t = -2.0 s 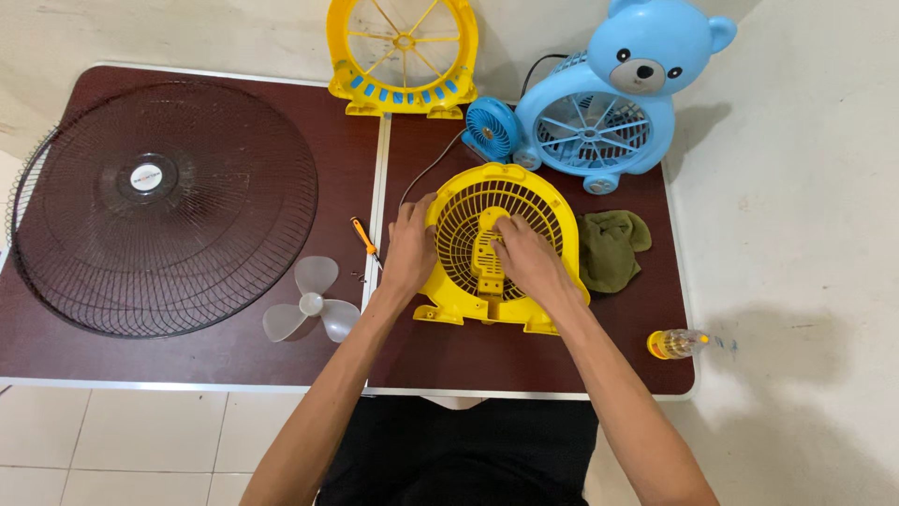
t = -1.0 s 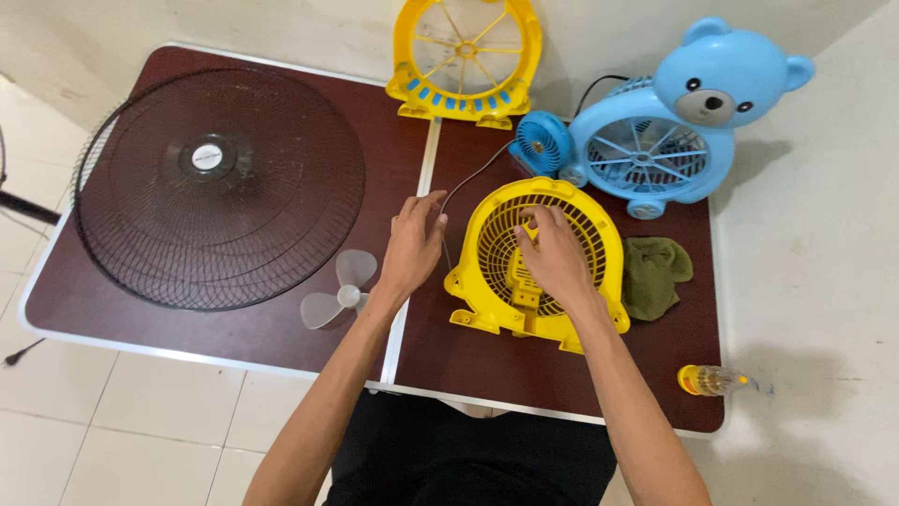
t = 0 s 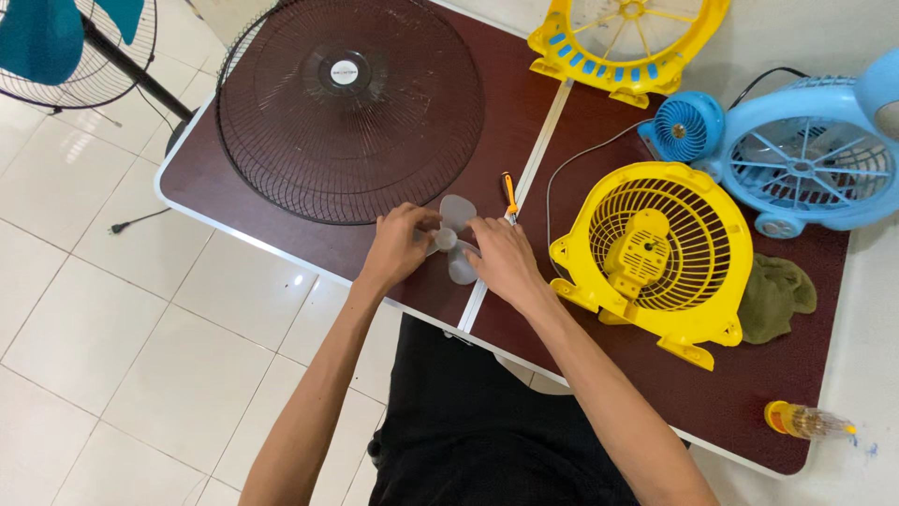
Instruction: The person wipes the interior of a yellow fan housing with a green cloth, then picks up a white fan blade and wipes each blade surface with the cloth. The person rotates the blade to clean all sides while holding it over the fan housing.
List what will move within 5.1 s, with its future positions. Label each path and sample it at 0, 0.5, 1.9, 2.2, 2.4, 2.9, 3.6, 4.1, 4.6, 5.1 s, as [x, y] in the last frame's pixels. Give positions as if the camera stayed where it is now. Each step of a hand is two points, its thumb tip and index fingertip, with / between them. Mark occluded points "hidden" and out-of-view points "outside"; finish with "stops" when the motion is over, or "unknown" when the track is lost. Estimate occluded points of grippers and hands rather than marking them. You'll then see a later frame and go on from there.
translucent white fan blade: [445, 239] [468, 220] [673, 237] [667, 229] [672, 228] [693, 244] [679, 248] [672, 240] [669, 244] [675, 253]
green cloth: [773, 297] [773, 297] [773, 297] [773, 297] [773, 297] [753, 303] [710, 276] [706, 269] [709, 293] [703, 298]
left hand: [431, 236]/[439, 221] [465, 236]/[471, 208] [667, 252]/[685, 222] [662, 247]/[684, 213] [668, 245]/[690, 217] [689, 262]/[714, 233] [659, 261]/[705, 234] [654, 256]/[698, 226] [659, 257]/[692, 228] [666, 270]/[698, 238]
right hand: [467, 252]/[469, 226] [489, 241]/[487, 228] [703, 260]/[703, 249] [689, 254]/[691, 243] [729, 260]/[713, 254] [738, 309]/[767, 294] [687, 279]/[721, 267] [690, 277]/[719, 257] [694, 289]/[715, 254] [704, 292]/[713, 265]

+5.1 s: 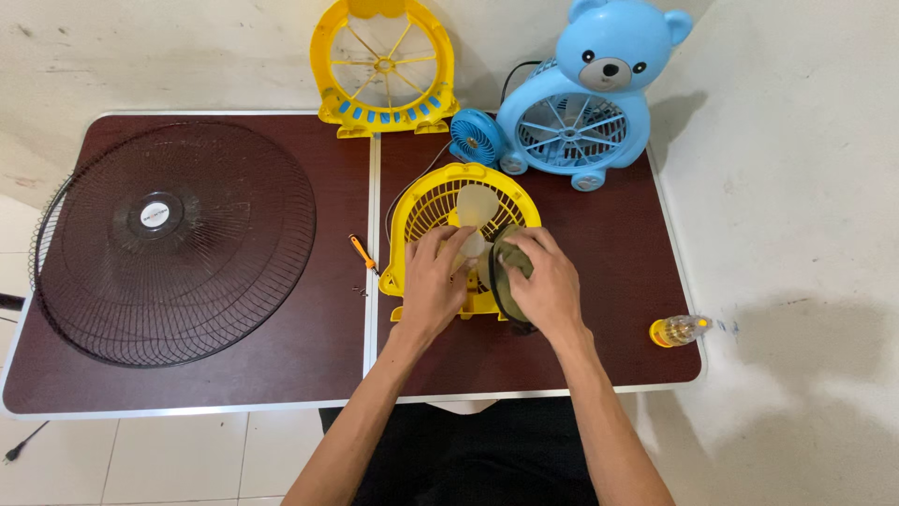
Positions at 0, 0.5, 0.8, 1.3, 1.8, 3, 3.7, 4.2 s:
green cloth: [513, 270] [520, 260] [505, 238] [519, 231] [511, 238] [506, 235] [509, 244] [506, 248]
right hand: [511, 265]/[508, 240] [521, 252]/[504, 230] [497, 259]/[482, 228] [504, 250]/[488, 221] [491, 263]/[502, 226] [493, 257]/[492, 225] [494, 252]/[500, 227] [490, 256]/[497, 236]

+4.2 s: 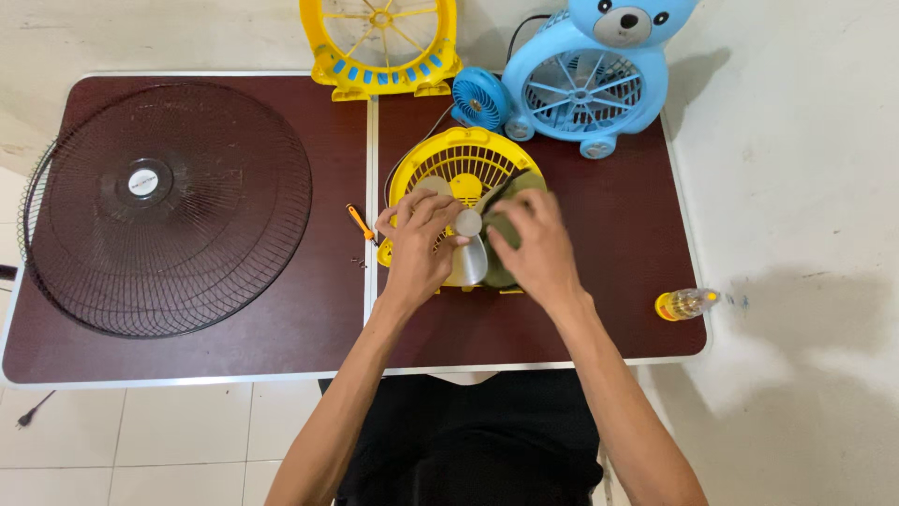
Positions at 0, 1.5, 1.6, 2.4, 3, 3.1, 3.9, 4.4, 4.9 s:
green cloth: [511, 225] [526, 240] [518, 229] [508, 228] [507, 228] [505, 229] [506, 238] stops
right hand: [493, 233]/[501, 212] [517, 213]/[537, 202] [498, 229]/[510, 215] [492, 215]/[500, 202] [495, 208]/[506, 197] [486, 214]/[497, 199] [490, 230]/[499, 214] stops

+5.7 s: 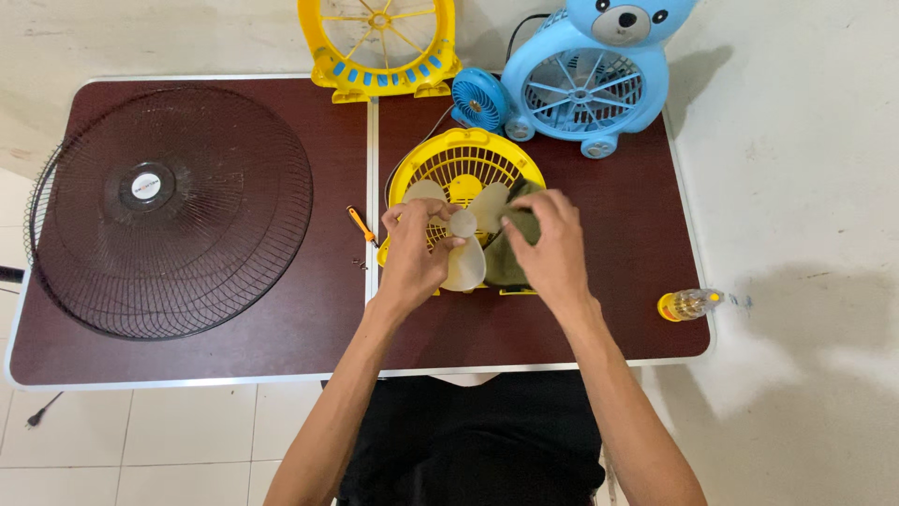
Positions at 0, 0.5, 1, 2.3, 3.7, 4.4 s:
left hand: [458, 239]/[447, 214] [466, 238]/[455, 214] [467, 253]/[468, 225] [467, 246]/[463, 219] stops
right hand: [499, 226]/[511, 209] [495, 232]/[505, 214] [506, 213]/[516, 197] [490, 238]/[492, 221] [493, 237]/[498, 224] [489, 229]/[490, 213]

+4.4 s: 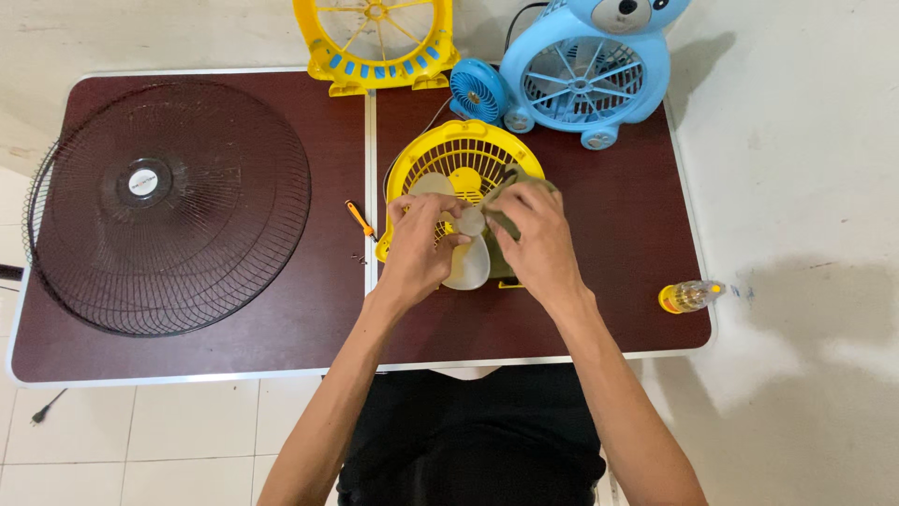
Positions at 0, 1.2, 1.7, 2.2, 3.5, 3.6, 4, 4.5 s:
green cloth: [517, 226] [521, 230] [514, 238] [527, 223] [493, 250] stops
left hand: [465, 237]/[458, 210] [464, 236]/[452, 212] [457, 235]/[469, 202] [458, 233]/[469, 201] [463, 227]/[465, 188] [461, 225]/[460, 187] [462, 229]/[467, 196] [461, 231]/[470, 196]
right hand: [490, 225]/[491, 209] [511, 218]/[518, 203] [497, 226]/[502, 208] [510, 207]/[520, 194] [491, 212]/[500, 199] [491, 215]/[498, 202] stops

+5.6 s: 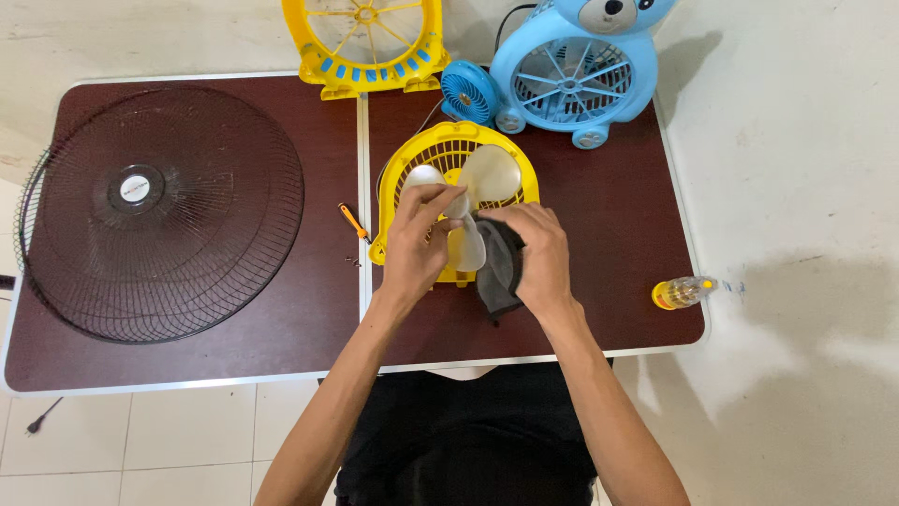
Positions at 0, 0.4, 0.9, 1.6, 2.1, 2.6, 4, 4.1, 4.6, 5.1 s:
green cloth: [501, 260] [497, 253] [510, 226] [504, 238] [500, 238] [495, 237] [514, 231] [513, 232] [507, 230] [507, 238]
left hand: [446, 221]/[463, 186] [462, 220]/[467, 183] [454, 217]/[458, 180] [469, 225]/[476, 188] [467, 223]/[470, 189] [465, 222]/[468, 187] [467, 232]/[467, 187] [466, 231]/[466, 188] stops
right hand: [484, 240]/[483, 213] [479, 222]/[483, 203] [489, 215]/[497, 206] [488, 216]/[496, 204] [483, 216]/[492, 205] [480, 212]/[488, 201] [495, 209]/[501, 196] [494, 208]/[500, 196] [489, 204]/[496, 194] [484, 215]/[491, 204]

